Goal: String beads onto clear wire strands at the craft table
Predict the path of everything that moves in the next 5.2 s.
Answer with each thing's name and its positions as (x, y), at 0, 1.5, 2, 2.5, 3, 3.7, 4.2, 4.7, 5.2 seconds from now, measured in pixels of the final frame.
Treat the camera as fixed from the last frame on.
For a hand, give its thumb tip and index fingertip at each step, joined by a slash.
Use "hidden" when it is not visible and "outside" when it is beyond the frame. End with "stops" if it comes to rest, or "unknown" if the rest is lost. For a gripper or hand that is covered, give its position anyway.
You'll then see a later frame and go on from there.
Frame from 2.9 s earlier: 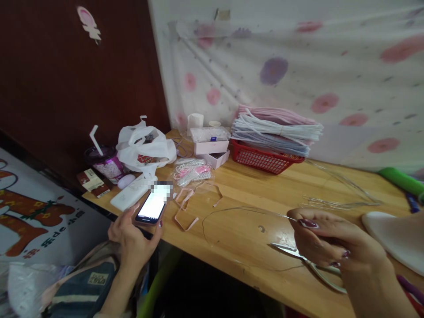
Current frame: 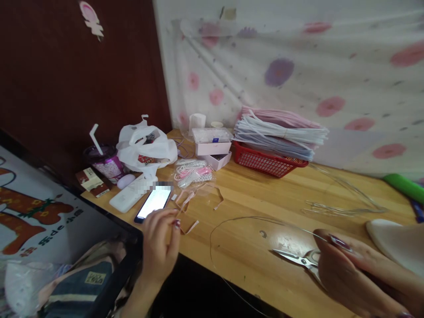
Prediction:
blue smartphone with lit screen: (154, 202) (152, 207) (151, 207) (151, 207) (153, 201) (162, 194) (155, 202) (154, 203) (160, 200)
long thin silvery wire strand: (229, 220) (240, 188) (240, 188) (241, 187) (238, 187) (244, 187) stops
left hand: (173, 224)/(177, 222) (155, 211)/(131, 203) (156, 213)/(133, 199) (153, 212)/(144, 204) (159, 208)/(136, 199) (169, 193)/(148, 184) (149, 225)/(120, 205) (154, 218)/(128, 197) (163, 218)/(144, 196)
right hand: (325, 239)/(337, 276) (336, 228)/(346, 245) (336, 223)/(345, 232) (339, 223)/(345, 232) (334, 223)/(344, 233) (339, 221)/(342, 233) (330, 218)/(337, 229) (329, 223)/(337, 232) (326, 218)/(332, 228)

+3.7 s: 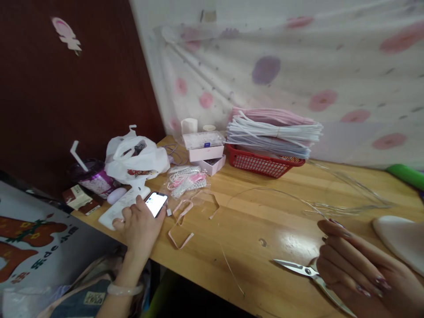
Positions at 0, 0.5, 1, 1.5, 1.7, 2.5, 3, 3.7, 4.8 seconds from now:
blue smartphone with lit screen: (153, 207) (145, 217) (144, 218) (149, 215) (155, 212) (155, 212) (155, 212) (155, 212) hidden
long thin silvery wire strand: (237, 194) (238, 193) (237, 194) (235, 192) (233, 193) (313, 231) (332, 221) (319, 199) (390, 187)
left hand: (161, 205)/(139, 197) (138, 244)/(107, 224) (145, 234)/(116, 214) (154, 233)/(134, 212) (172, 237)/(148, 212) (309, 220)/(299, 227) (318, 212)/(309, 216) (283, 190)/(278, 185) (376, 187)/(372, 185)
right hand: (339, 229)/(345, 242) (330, 225)/(339, 237) (330, 230)/(340, 240) (325, 225)/(333, 236) (321, 224)/(329, 235) (333, 242)/(334, 258) (363, 239)/(369, 251) (372, 239)/(377, 236) outside/(383, 200)

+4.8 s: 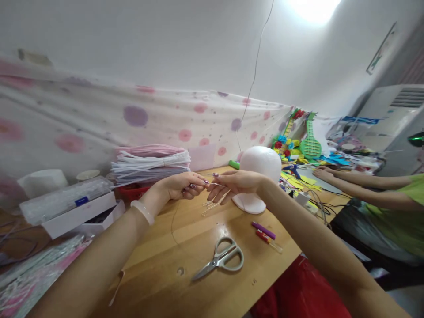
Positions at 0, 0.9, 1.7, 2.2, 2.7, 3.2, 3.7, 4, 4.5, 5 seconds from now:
long thin silvery wire strand: (209, 183) (209, 177) (205, 175) (201, 173) (198, 174) (201, 185) (211, 196) (205, 192) (201, 195) (200, 197)
left hand: (206, 185)/(204, 185) (186, 184)/(204, 175) (182, 183)/(186, 179) (181, 173)/(180, 172) (179, 174)/(178, 172) (185, 191)/(197, 188) (189, 209)/(204, 204) (184, 207)/(191, 204) (183, 205)/(185, 211) (184, 209)/(186, 210)
right hand: (216, 175)/(212, 190) (219, 175)/(218, 178) (227, 172)/(226, 173) (221, 171)/(223, 172) (217, 174)/(218, 175) (213, 185)/(213, 189) (225, 192)/(226, 198) (227, 188)/(229, 193) (221, 193)/(222, 198) (218, 195)/(221, 200)

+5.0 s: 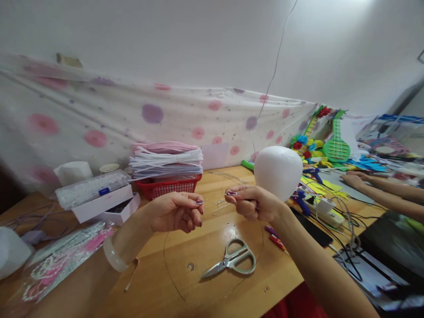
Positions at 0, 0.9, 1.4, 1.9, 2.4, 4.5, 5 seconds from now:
long thin silvery wire strand: (214, 197) (214, 189) (216, 184) (216, 185) (219, 178) (280, 171) (249, 153)
left hand: (198, 207)/(200, 209) (187, 193)/(190, 194) (192, 191)/(200, 191) (193, 190)/(195, 192) (184, 184)/(190, 181) (254, 144)/(258, 143) (221, 160)/(215, 154)
right hand: (233, 196)/(235, 201) (242, 185)/(244, 188) (241, 188)/(244, 191) (244, 187)/(246, 190) (248, 182)/(252, 183) unknown

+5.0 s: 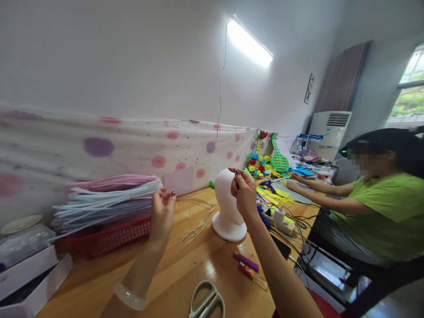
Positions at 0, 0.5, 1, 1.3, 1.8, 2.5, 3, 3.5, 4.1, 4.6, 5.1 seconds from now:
long thin silvery wire strand: (199, 181) (173, 210) (164, 217) (162, 218) (152, 200) (150, 206) (149, 204) (146, 200) (153, 196) (165, 197) (165, 203)
left hand: (172, 192)/(167, 186) (166, 213)/(172, 211) (160, 220)/(167, 218) (161, 221)/(165, 221) (130, 205)/(128, 208) (143, 207)/(144, 214) (136, 209)/(135, 213) (135, 202)/(136, 208) (146, 199)/(150, 207) (156, 203)/(161, 210) (160, 206)/(165, 211)
right hand: (235, 172)/(229, 171) (181, 205)/(175, 207) (166, 213)/(160, 214) (160, 215)/(156, 217) (174, 196)/(175, 204) (156, 203)/(158, 211) (162, 200)/(159, 209) (165, 198)/(157, 198) (169, 192)/(159, 192) (176, 187)/(165, 187) (169, 189)/(164, 185)

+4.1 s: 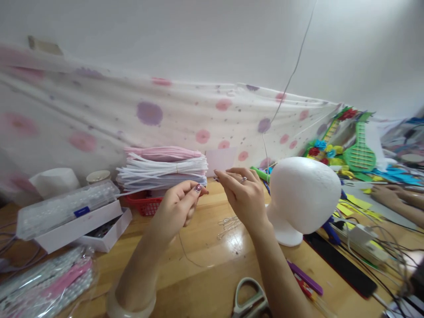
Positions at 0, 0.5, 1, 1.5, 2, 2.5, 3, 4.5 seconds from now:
long thin silvery wire strand: (209, 180) (225, 186) (225, 193) (217, 188) (228, 190) (231, 186) (224, 193) (205, 191)
left hand: (205, 185)/(205, 192) (219, 194)/(221, 201) (221, 197)/(225, 204) (214, 193)/(217, 198) (218, 195)/(221, 205) (218, 197)/(220, 207) (222, 199)/(224, 203) (182, 198)/(179, 201)
right hand: (226, 178)/(214, 175) (237, 175)/(223, 171) (228, 175)/(222, 169) (232, 183)/(214, 181) (244, 176)/(234, 172) (250, 172)/(239, 171) (231, 183)/(219, 188) (245, 188)/(245, 195)

